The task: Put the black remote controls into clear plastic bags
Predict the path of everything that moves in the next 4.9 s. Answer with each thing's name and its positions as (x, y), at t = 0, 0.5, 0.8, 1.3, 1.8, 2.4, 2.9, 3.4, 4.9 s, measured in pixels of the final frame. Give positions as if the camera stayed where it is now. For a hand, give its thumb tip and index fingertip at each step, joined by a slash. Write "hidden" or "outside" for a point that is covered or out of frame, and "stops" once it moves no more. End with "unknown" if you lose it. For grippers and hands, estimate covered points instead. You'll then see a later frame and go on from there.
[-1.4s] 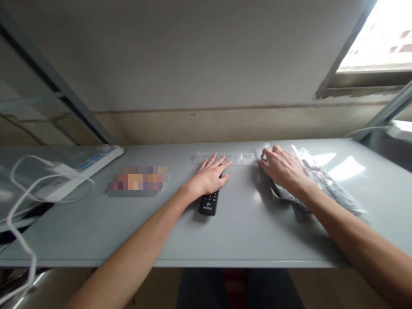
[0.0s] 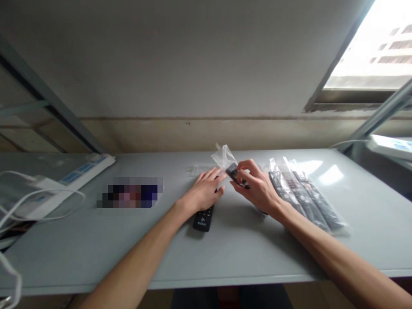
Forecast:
black remote control: (241, 179) (238, 179) (237, 177) (232, 180) (228, 174) (228, 152) (219, 134) (185, 149) (232, 172)
clear plastic bag: (233, 170) (230, 169) (229, 167) (224, 174) (219, 165) (228, 152) (230, 121) (236, 156) (221, 162)
left hand: (224, 188)/(227, 177) (229, 191)/(227, 179) (218, 186)/(224, 182) (223, 187)/(228, 169) (217, 160)/(218, 171) (198, 156)/(203, 151) (203, 158)/(200, 159) (190, 155)/(188, 154) (237, 182)/(231, 175)
right hand: (233, 180)/(237, 183) (232, 181)/(236, 186) (230, 179)/(237, 186) (227, 183)/(235, 188) (232, 179)/(233, 165) (255, 134)/(241, 144) (260, 47)/(246, 86) (268, 142)/(275, 136) (238, 164)/(234, 175)

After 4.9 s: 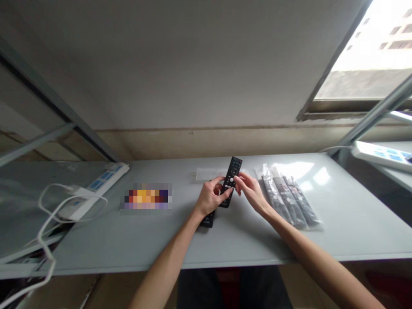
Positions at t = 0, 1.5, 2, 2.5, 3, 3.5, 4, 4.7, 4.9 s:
black remote control: (230, 181) (222, 206) (218, 207) stops
black remote control: (302, 202) (302, 202) (302, 202) (302, 202) (302, 202) (297, 200) (298, 202) (327, 191) (296, 172)
clear plastic bag: (300, 198) (300, 198) (300, 198) (300, 198) (300, 198) (295, 195) (296, 198) (326, 182) (290, 160)
left hand: (234, 190)/(229, 182) (219, 186)/(223, 181) (221, 188)/(226, 186) (221, 188)/(226, 186) (220, 188)/(226, 188) (220, 188)/(225, 189) (220, 189)/(226, 189) (220, 188)/(226, 189) (221, 185)/(227, 184)
right hand: (235, 176)/(232, 183) (224, 194)/(234, 205) (229, 192)/(228, 195) (281, 196)/(283, 183) (275, 207)/(277, 195) (288, 205)/(289, 195) (300, 206)/(300, 195) (323, 197)/(330, 189) (301, 181)/(301, 170)

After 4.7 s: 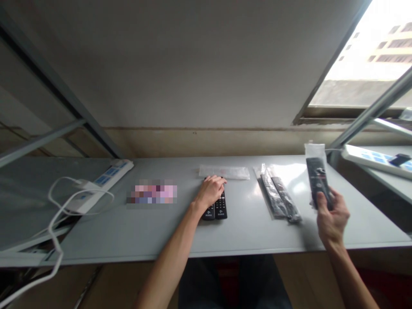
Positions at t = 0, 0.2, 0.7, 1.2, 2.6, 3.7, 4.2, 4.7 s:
black remote control: (319, 183) (292, 163) (223, 172) (228, 171) (202, 161) (204, 163) (218, 166) (244, 196)
clear plastic bag: (318, 176) (288, 155) (217, 170) (223, 170) (232, 168) (228, 172) stops
left hand: (222, 185)/(227, 186) (223, 181)/(229, 181) (209, 163)/(207, 160) (207, 161)/(212, 162) (202, 162)/(202, 162) (205, 164)/(202, 164) (219, 169)/(215, 168) (223, 180)/(220, 189)
right hand: (316, 192)/(322, 185) (297, 176)/(297, 168) (240, 169)/(234, 167) (247, 166)/(241, 168) (250, 161)/(258, 154) (235, 174)/(229, 171) (235, 169)/(228, 168) (232, 181)/(242, 188)

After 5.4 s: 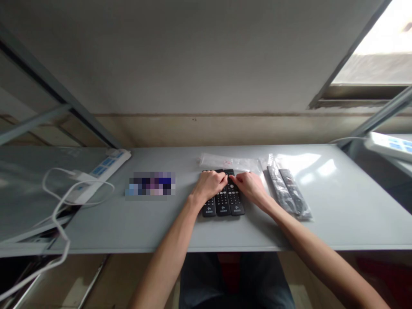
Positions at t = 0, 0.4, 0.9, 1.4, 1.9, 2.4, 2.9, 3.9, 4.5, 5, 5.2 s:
black remote control: (293, 191) (293, 191) (294, 191) (332, 163) (227, 155) (235, 155) (226, 147) (201, 153) (231, 160) (245, 187) (245, 194)
clear plastic bag: (292, 187) (292, 187) (293, 186) (330, 155) (222, 155) (229, 156) (231, 142) (233, 161) (230, 167) stops
left hand: (225, 177)/(222, 182) (225, 176)/(222, 182) (230, 179)/(227, 187) (227, 169)/(226, 178) (200, 150)/(211, 148) (207, 154)/(211, 151) (211, 154)/(210, 156) (207, 155)/(203, 155) (231, 172)/(227, 164) (232, 183)/(228, 183) (232, 184)/(228, 184)
right hand: (232, 177)/(239, 189) (262, 189)/(258, 185) (291, 201)/(302, 189) (338, 177)/(335, 175) (249, 147)/(246, 153) (256, 149)/(253, 161) (242, 112)/(248, 129) (251, 162)/(247, 150) (231, 161)/(225, 165) (240, 177)/(249, 188) (239, 184)/(251, 198)

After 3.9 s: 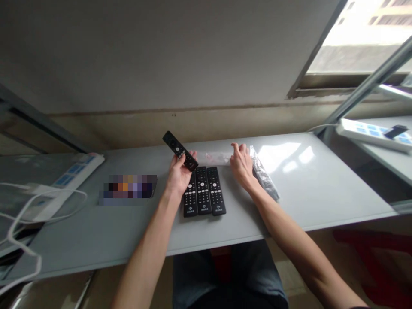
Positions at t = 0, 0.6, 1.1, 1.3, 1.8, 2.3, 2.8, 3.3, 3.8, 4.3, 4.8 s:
black remote control: (180, 151) (212, 157) (227, 182) (229, 190) (224, 192) stops
black remote control: (265, 179) (265, 179) (265, 179) (265, 179) (265, 179) (268, 188) (270, 159) (209, 160) (199, 168) (194, 154) (194, 148)
clear plastic bag: (216, 157) (209, 163) stops
clear plastic bag: (263, 175) (263, 175) (263, 175) (263, 175) (263, 175) (265, 183) (263, 153) (202, 159) (193, 165) (198, 150) (239, 125)
left hand: (187, 153)/(184, 153) (212, 169)/(209, 161) (216, 179)/(212, 180) (216, 181)/(212, 181) (212, 179)/(205, 185) (212, 175)/(207, 184) (202, 162)/(209, 159) (187, 153)/(189, 149) (183, 151)/(188, 150) (181, 151)/(182, 153) (184, 153)/(183, 154)
right hand: (234, 156)/(230, 145) (211, 157)/(207, 162) (223, 173)/(233, 183) (223, 179)/(236, 193) (259, 175)/(262, 168) (270, 188)/(275, 194) (289, 165)/(283, 172) (232, 148)/(228, 153) (222, 157)/(227, 174) (216, 132)/(225, 141) (266, 107)/(265, 114)

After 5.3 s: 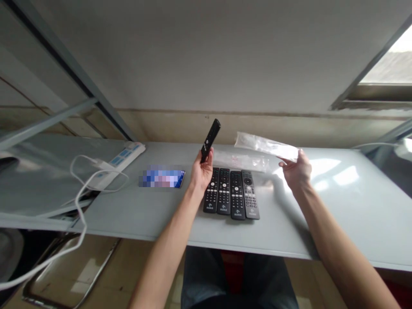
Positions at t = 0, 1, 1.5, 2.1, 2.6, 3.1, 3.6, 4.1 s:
black remote control: (210, 141) (221, 143) (230, 147) (255, 162) (270, 199) (269, 199) stops
clear plastic bag: (267, 147) (246, 160) (245, 158) (239, 158) stops
left hand: (202, 151)/(205, 147) (215, 153)/(219, 154) (225, 155)/(225, 157) (248, 175)/(243, 165) (242, 183)/(237, 186) (244, 182)/(239, 184) (246, 178)/(241, 183) (244, 178)/(237, 184)
right hand: (298, 146)/(294, 152) (266, 153)/(273, 155) (261, 158)/(263, 160) (265, 154)/(260, 159) (267, 180)/(275, 193) (258, 165)/(267, 183) (250, 167)/(257, 184) (254, 164)/(257, 181)

